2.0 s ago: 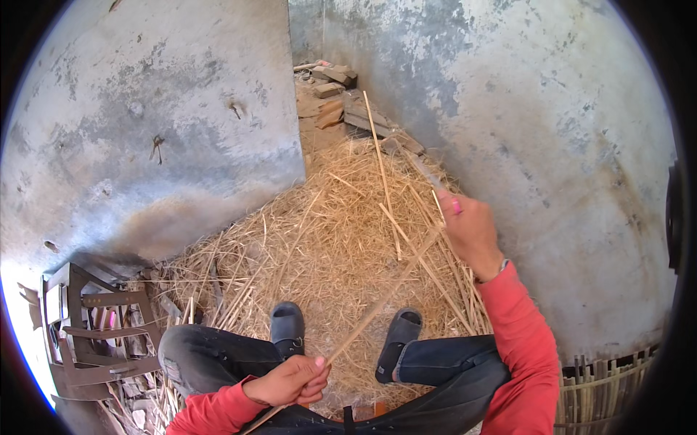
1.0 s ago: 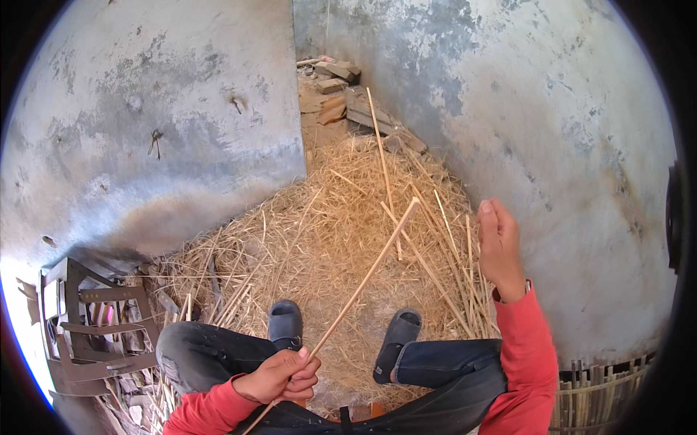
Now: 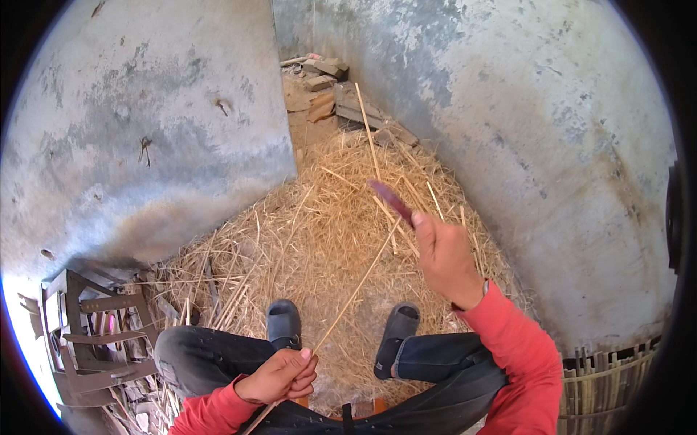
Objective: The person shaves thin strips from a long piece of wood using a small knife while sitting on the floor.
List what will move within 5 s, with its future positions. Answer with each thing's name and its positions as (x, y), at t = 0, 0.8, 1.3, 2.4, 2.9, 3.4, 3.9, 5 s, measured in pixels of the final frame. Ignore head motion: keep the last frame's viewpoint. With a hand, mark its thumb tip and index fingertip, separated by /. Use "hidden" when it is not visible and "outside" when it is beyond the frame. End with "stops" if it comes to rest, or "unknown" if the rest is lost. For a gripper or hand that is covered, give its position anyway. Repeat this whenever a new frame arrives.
long bamboo strip: (331, 327) (324, 309) (340, 318) (352, 296) (343, 301) (365, 304) (358, 308) (329, 293)
small knife with pink handle: (406, 214) (343, 282) (417, 210) (420, 217) (387, 224) (466, 185) (452, 184) (362, 260)
left hand: (305, 345)/(296, 378) (297, 334)/(291, 369) (308, 342)/(297, 374) (323, 363)/(324, 330) (313, 365)/(312, 336) (319, 371)/(325, 343) (321, 370)/(323, 341) (311, 353)/(310, 327)
right hand: (412, 226)/(414, 241) (355, 291)/(366, 304) (398, 224)/(400, 249) (435, 223)/(434, 238) (392, 237)/(413, 250) (472, 191)/(473, 213) (466, 193)/(465, 209) (374, 266)/(385, 280)

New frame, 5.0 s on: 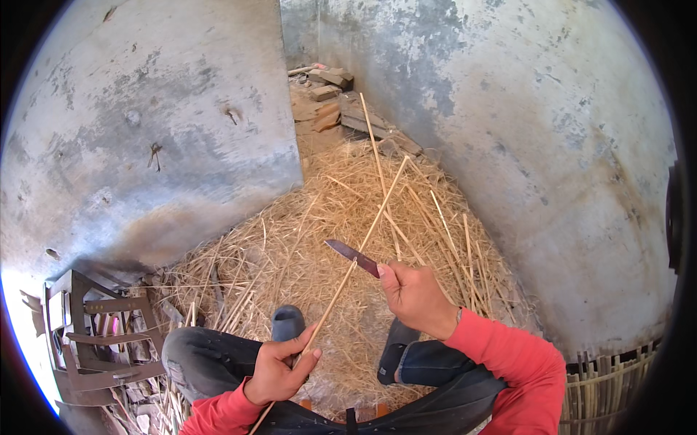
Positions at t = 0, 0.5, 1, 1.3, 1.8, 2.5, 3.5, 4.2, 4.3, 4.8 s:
long bamboo strip: (335, 296) (326, 292) (375, 294) (368, 284) (352, 281) (355, 296) (350, 279) (357, 281) (355, 282) (355, 274)
small knife with pink handle: (368, 264) (326, 323) (428, 197) (430, 191) (359, 262) (359, 277) (365, 253) (371, 256) (369, 258) (415, 197)
left hand: (318, 354)/(317, 329) (308, 340)/(317, 320) (335, 361)/(348, 338) (330, 355)/(334, 328) (323, 347)/(325, 323) (323, 348)/(329, 325) (319, 347)/(325, 322) (322, 344)/(326, 320) (323, 344)/(326, 319) (310, 352)/(316, 325)
right hand: (380, 270)/(390, 283) (343, 326)/(352, 331) (412, 216)/(411, 231) (440, 204)/(436, 222) (381, 255)/(385, 271) (365, 290)/(364, 284) (376, 261)/(389, 282) (362, 281)/(369, 285) (361, 284)/(369, 286) (424, 213)/(425, 236)

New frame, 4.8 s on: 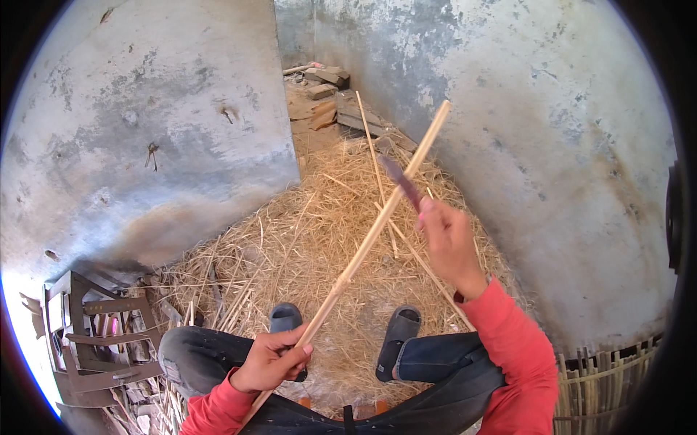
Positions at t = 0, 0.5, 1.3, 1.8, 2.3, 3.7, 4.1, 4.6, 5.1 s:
long bamboo strip: (352, 270) (352, 266) (371, 284) (349, 266) (341, 265) (288, 279) (334, 274) (340, 282) (348, 278)
small knife with pink handle: (411, 191) (399, 206) (465, 157) (398, 207) (362, 261) (349, 328) (377, 239) (345, 261) (350, 266)
left hand: (307, 348)/(314, 321) (309, 350)/(322, 327) (318, 358)/(335, 336) (307, 348)/(323, 330) (302, 344)/(320, 326) (297, 323)/(301, 319) (308, 335)/(319, 314) (312, 345)/(325, 321) (320, 340)/(328, 317)
right hand: (420, 208)/(421, 231) (418, 211)/(426, 237) (472, 159)/(472, 189) (416, 210)/(428, 241) (375, 265)/(390, 290) (366, 334)/(377, 332) (391, 244)/(397, 264) (357, 264)/(370, 285) (361, 265)/(377, 299)

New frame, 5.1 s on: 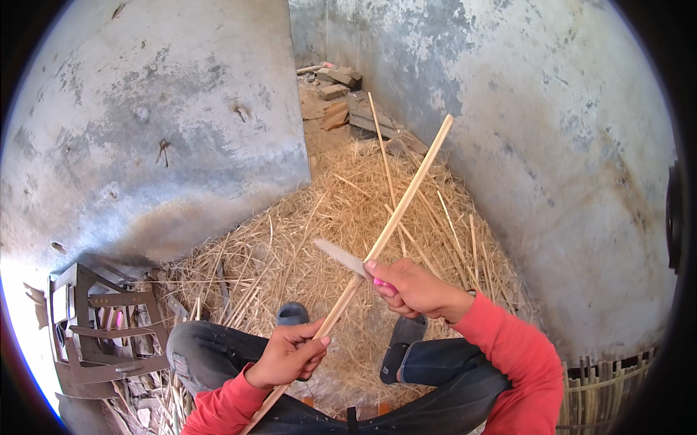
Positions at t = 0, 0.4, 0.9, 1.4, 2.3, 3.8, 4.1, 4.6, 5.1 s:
long bamboo strip: (356, 279) (359, 276) (349, 276) (378, 289) (360, 261) (376, 273) (373, 268) (375, 270) (361, 274)
small knife with pink handle: (359, 268) (379, 244) (338, 284) (451, 173) (353, 260) (456, 198) (452, 198) (450, 171) (356, 279)
left hand: (327, 341)/(336, 318) (328, 340)/(331, 318) (324, 333)/(325, 309) (327, 360)/(332, 335) (319, 346)/(325, 319) (310, 368)/(318, 344) (311, 365)/(318, 341) (313, 361)/(320, 337) (315, 354)/(320, 329)
right hand: (370, 267)/(385, 301) (368, 273)/(373, 274) (351, 293)/(361, 297) (458, 181)/(462, 208) (367, 262)/(381, 280) (468, 209)/(471, 241) (469, 201)/(474, 233) (449, 200)/(450, 227) (385, 270)/(397, 290)

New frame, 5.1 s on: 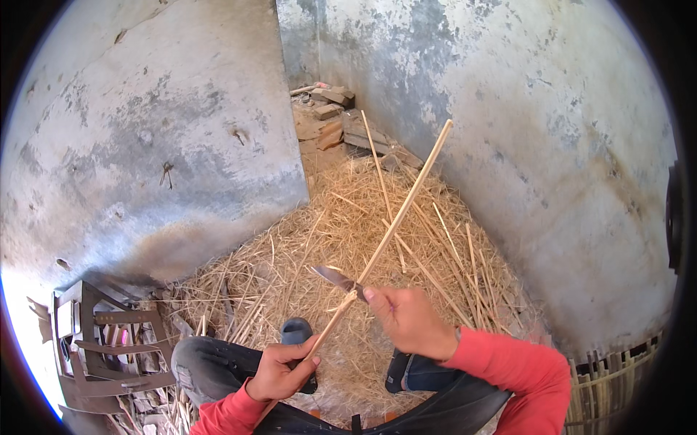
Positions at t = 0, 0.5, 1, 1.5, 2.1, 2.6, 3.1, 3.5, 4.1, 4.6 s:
long bamboo strip: (358, 284) (355, 286) (362, 302) (320, 283) (367, 288) (388, 303) (366, 292) (358, 287) (363, 291) (362, 294)
small knife with pink handle: (353, 287) (366, 273) (362, 285) (372, 269) (429, 195) (477, 178) (407, 232) (356, 282) (370, 273) (357, 293)
left hand: (318, 360)/(322, 337) (322, 357)/(326, 333) (329, 357)/(336, 331) (299, 333)/(302, 311) (322, 365)/(333, 335) (331, 375)/(348, 351) (324, 363)/(338, 338) (320, 359)/(335, 334) (328, 359)/(337, 332) (332, 352)/(340, 329)
right hand: (379, 277)/(393, 296) (373, 281)/(381, 313) (370, 298)/(380, 300) (368, 306)/(380, 299) (444, 204)/(441, 194) (481, 186)/(477, 163) (424, 242)/(413, 219) (380, 297)/(366, 277) (370, 297)/(368, 252) (380, 304)/(354, 278)

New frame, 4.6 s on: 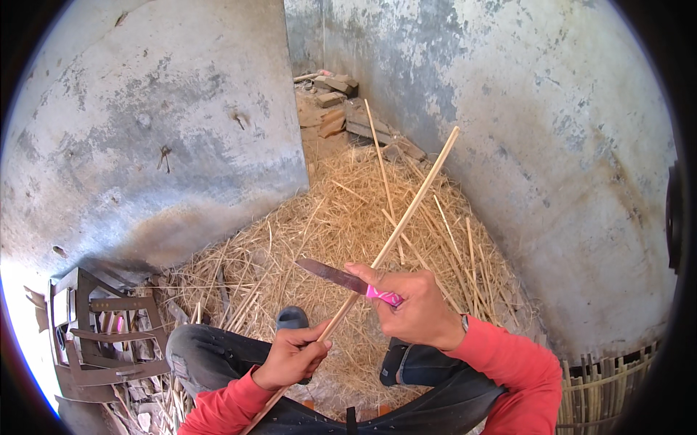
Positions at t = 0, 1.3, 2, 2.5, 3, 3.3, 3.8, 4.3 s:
small knife with pink handle: (356, 285) (357, 257) (445, 178) (361, 249) (408, 199) (402, 195) (358, 267) (371, 253)
left hand: (328, 344)/(337, 321) (316, 348)/(331, 322) (319, 355)/(337, 333) (314, 350)/(331, 323) (315, 351)/(334, 325) (318, 349)/(335, 321) (320, 347)/(330, 317) (327, 349)/(333, 321)
right hand: (380, 297)/(354, 269) (379, 271)/(365, 246) (450, 190)/(446, 164) (385, 259)/(373, 234) (416, 228)/(409, 199) (406, 232)/(396, 207) (373, 281)/(362, 254) (374, 279)/(370, 232)

